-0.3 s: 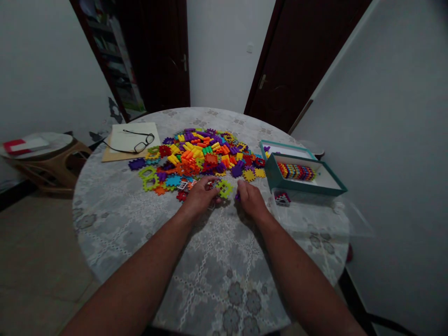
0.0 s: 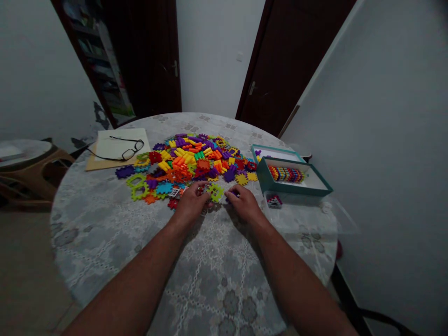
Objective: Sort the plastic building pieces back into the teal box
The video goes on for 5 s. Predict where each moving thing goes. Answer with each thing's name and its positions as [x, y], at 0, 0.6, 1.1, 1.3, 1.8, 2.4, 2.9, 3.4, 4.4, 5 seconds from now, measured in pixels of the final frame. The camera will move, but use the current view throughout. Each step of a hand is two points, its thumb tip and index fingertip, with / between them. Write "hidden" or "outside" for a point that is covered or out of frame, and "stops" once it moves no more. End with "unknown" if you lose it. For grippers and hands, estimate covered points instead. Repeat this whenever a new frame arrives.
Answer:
lime green gear piece: [216, 192] [215, 193] [218, 194] [220, 195] [220, 198] [227, 204] [225, 202] [240, 191] hidden hidden
stack of red and white building pieces: [202, 191] [204, 189] [206, 192] [211, 194] [212, 196] [226, 199] [225, 199] [246, 187] hidden hidden
small purple piece: [230, 195] [269, 149] hidden hidden hidden hidden hidden hidden hidden hidden
left hand: [212, 193]/[210, 183] [212, 192]/[209, 182] [217, 194]/[216, 182] [217, 194]/[218, 184] [217, 192]/[219, 186] [219, 209]/[225, 190] [219, 209]/[226, 198] [221, 204]/[222, 194] [222, 207]/[223, 204] [222, 207]/[223, 204]
right hand: [226, 193]/[228, 196] [271, 149]/[268, 145] [226, 188]/[224, 183] [223, 193]/[220, 190] [224, 196]/[219, 190] [229, 206]/[224, 200] [226, 206]/[224, 201] [245, 195]/[244, 189] [307, 171]/[311, 168] [307, 174]/[311, 174]

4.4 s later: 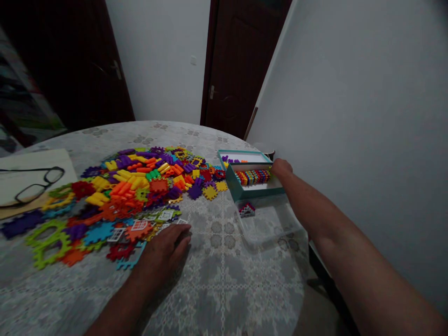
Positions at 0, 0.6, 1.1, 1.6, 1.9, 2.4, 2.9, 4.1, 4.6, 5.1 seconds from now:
orange square gear piece: [139, 230] [139, 230] [139, 230] [139, 230] [139, 230] [139, 230] [139, 230] [139, 230] [155, 236] [168, 260]
light blue gear piece: [99, 232] [99, 232] [99, 232] [99, 232] [99, 232] [99, 232] [99, 232] hidden hidden [137, 241]
red gear piece: [121, 251] [121, 251] [121, 251] [121, 251] [121, 251] [121, 251] [121, 251] [121, 251] [129, 256] hidden
left hand: [189, 237]/[191, 230] [189, 237]/[192, 230] [189, 238]/[191, 231] [189, 238]/[191, 231] [189, 238]/[192, 231] [172, 228]/[179, 223] [145, 223]/[150, 217] [103, 221]/[83, 205] [123, 234]/[109, 224] [145, 241]/[133, 229]
right hand: [273, 170]/[276, 167] [273, 174]/[277, 173] [264, 178]/[267, 177] unknown

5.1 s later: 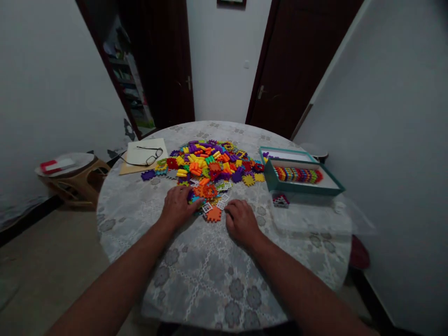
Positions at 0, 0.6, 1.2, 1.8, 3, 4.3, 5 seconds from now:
bunch of orange gear pieces: [205, 190] [221, 199] stops
orange square gear piece: [214, 215] [222, 223] stops
light blue gear piece: [195, 199] [205, 204] stops
left hand: [201, 199]/[194, 190] [204, 202]/[202, 190] [206, 202]/[202, 193] [208, 206]/[206, 194] [210, 210]/[208, 196] [210, 214]/[212, 194] [208, 215]/[208, 197]
right hand: [229, 214]/[224, 210] [225, 213]/[224, 207] [229, 213]/[224, 210] [234, 212]/[228, 210] [231, 211]/[227, 196] stops

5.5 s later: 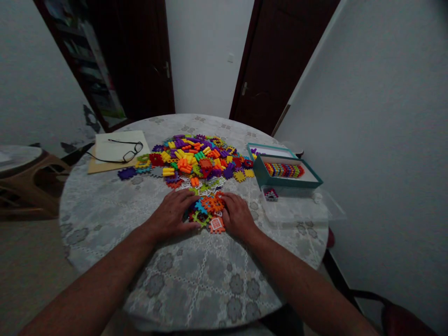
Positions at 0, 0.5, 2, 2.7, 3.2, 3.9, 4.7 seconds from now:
lime green gear frame: [201, 219] [204, 223] [208, 221] [216, 222] stops
left hand: [200, 227]/[200, 199] [200, 229]/[203, 201] [208, 228]/[210, 201] [211, 219]/[211, 202] [210, 218]/[210, 201] [208, 215]/[209, 200] [211, 217]/[213, 201]
right hand: [225, 211]/[219, 199] [225, 211]/[221, 206] [226, 211]/[221, 209] [223, 214]/[219, 209] [225, 212]/[220, 210] [224, 213]/[220, 209] [227, 203]/[225, 207]

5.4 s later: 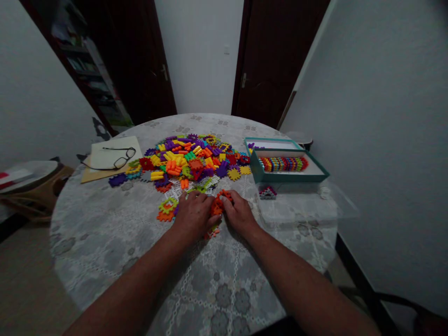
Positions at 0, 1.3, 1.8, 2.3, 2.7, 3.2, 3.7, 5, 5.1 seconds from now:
bunch of orange gear pieces: [219, 203] [222, 201] [222, 196] [218, 198] [216, 201] [215, 207] [213, 206] [204, 195] [192, 188]
lime green gear frame: [204, 225] [204, 225] [204, 225] [204, 225] [204, 225] [204, 225] [204, 225] [204, 225] [212, 220]
left hand: [219, 215]/[216, 204] [218, 207]/[218, 198] [215, 203]/[215, 187] [214, 203]/[210, 183] [212, 206]/[212, 193] [210, 203]/[214, 200] [214, 208]/[218, 207] [205, 197]/[206, 193] [195, 191]/[195, 187]
right hand: [224, 198]/[222, 200] [227, 194]/[227, 199] [230, 191]/[232, 195] [227, 195]/[229, 199] [225, 197]/[226, 200] [222, 202]/[221, 203] [221, 204]/[218, 204] [221, 205]/[217, 200] [217, 216]/[213, 208]

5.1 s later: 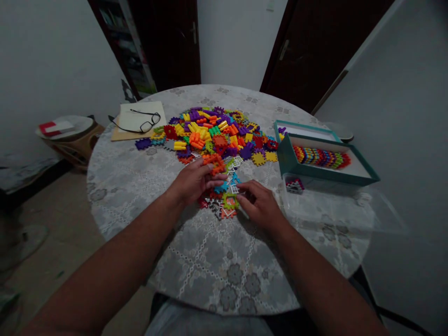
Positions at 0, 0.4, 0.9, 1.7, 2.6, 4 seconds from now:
bunch of orange gear pieces: [214, 164] [215, 166] [228, 179] [229, 189] [201, 160] [211, 168]
lime green gear frame: [231, 201] [233, 191] [237, 190] [237, 196] [209, 159] [219, 168]
orange square gear piece: [228, 212] [228, 212] [228, 212] hidden [228, 211] [249, 185]
left hand: [217, 168]/[217, 163] [219, 169]/[213, 166] [233, 186]/[229, 187] [237, 198]/[239, 198] [213, 164]/[207, 161] [222, 170]/[217, 170]
right hand: [236, 198]/[233, 189] [240, 195]/[235, 197] [247, 185]/[242, 186] [244, 190]/[240, 190] [231, 220]/[226, 203] [253, 188]/[247, 176]

